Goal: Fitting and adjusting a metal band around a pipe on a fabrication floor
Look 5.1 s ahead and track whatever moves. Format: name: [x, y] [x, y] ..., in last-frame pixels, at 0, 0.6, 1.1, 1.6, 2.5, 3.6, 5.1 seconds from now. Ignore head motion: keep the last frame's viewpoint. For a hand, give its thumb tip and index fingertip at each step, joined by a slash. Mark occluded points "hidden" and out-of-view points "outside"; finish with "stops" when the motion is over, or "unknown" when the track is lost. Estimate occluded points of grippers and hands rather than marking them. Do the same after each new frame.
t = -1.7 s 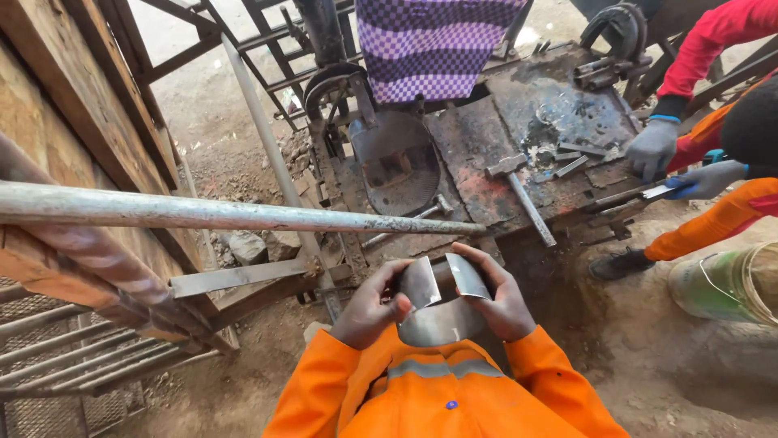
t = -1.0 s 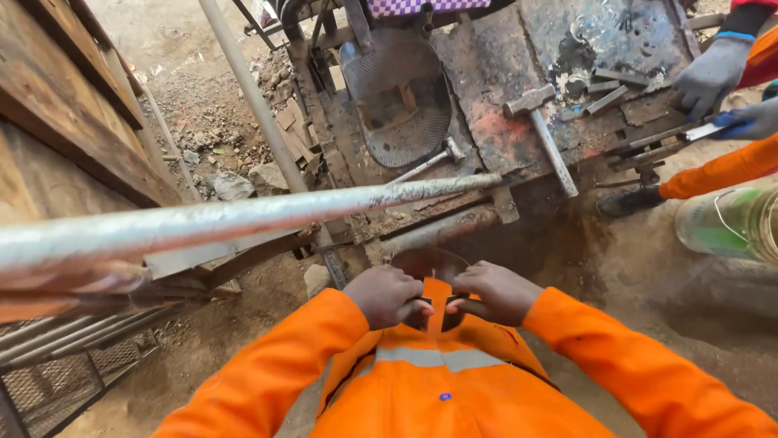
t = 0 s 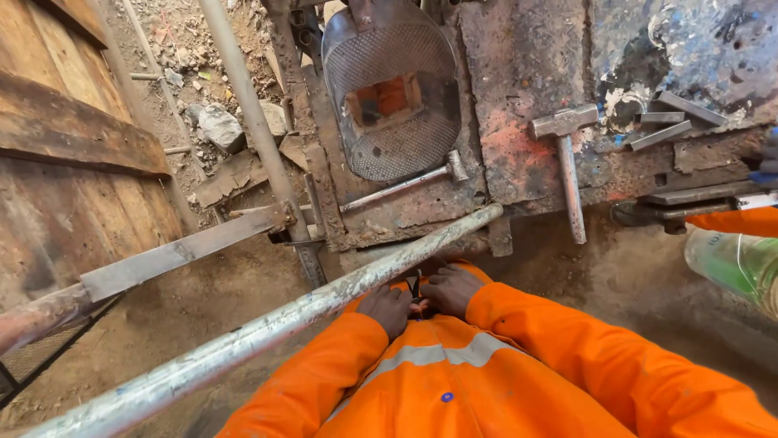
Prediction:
curved steel band: [417, 282] [420, 295] [422, 300] [422, 293] [421, 295] [417, 342] [443, 388]
left hand: [409, 305]/[403, 304] [422, 320]/[404, 317] [409, 316]/[397, 312] [411, 323]/[397, 306] [407, 320]/[400, 316] [388, 380]/[381, 384] outside
right hand: [421, 301]/[430, 294] [432, 326]/[432, 276] [445, 329]/[453, 307] [442, 329]/[446, 302] [438, 322]/[443, 300] [436, 377]/[487, 311] [554, 434]/[513, 305]

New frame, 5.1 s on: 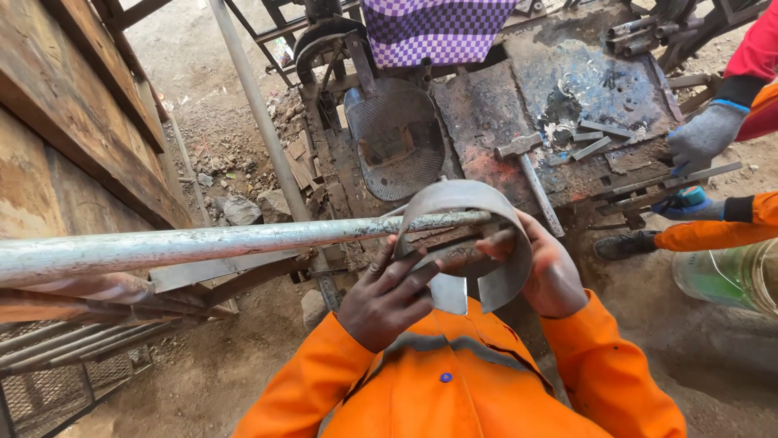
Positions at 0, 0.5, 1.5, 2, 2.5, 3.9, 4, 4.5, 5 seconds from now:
curved steel band: [464, 243] [479, 272] [430, 288] [436, 305] [442, 308] [441, 296] [435, 293] [437, 288] [438, 287]
left hand: [434, 283]/[426, 294] [444, 323]/[419, 289] [427, 320]/[430, 325] [432, 339]/[434, 334] [434, 342]/[435, 334] [447, 341]/[447, 337] [444, 329]/[439, 338] [436, 289]/[433, 295] [435, 306]/[428, 295]
right hand: [552, 259]/[505, 207] [530, 234]/[533, 258] [452, 316]/[448, 310] [464, 329]/[455, 325] [467, 333]/[460, 327] [440, 261]/[445, 275] [436, 256]/[446, 270] [448, 289]/[449, 293] [442, 262]/[448, 279]

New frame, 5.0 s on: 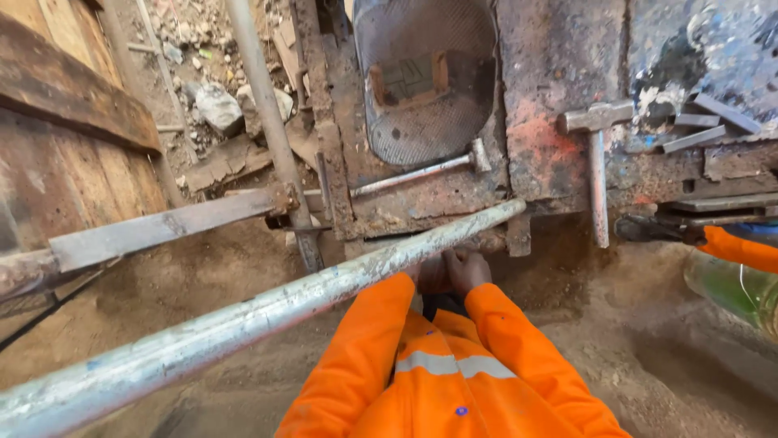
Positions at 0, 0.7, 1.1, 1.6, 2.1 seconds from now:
left hand: [426, 290]/[420, 274] [431, 273]/[420, 281] [430, 262]/[425, 285] [433, 266]/[425, 279] [435, 268]/[422, 288]
right hand: [445, 249]/[448, 270] [442, 255]/[444, 269] [445, 262]/[446, 273] stops

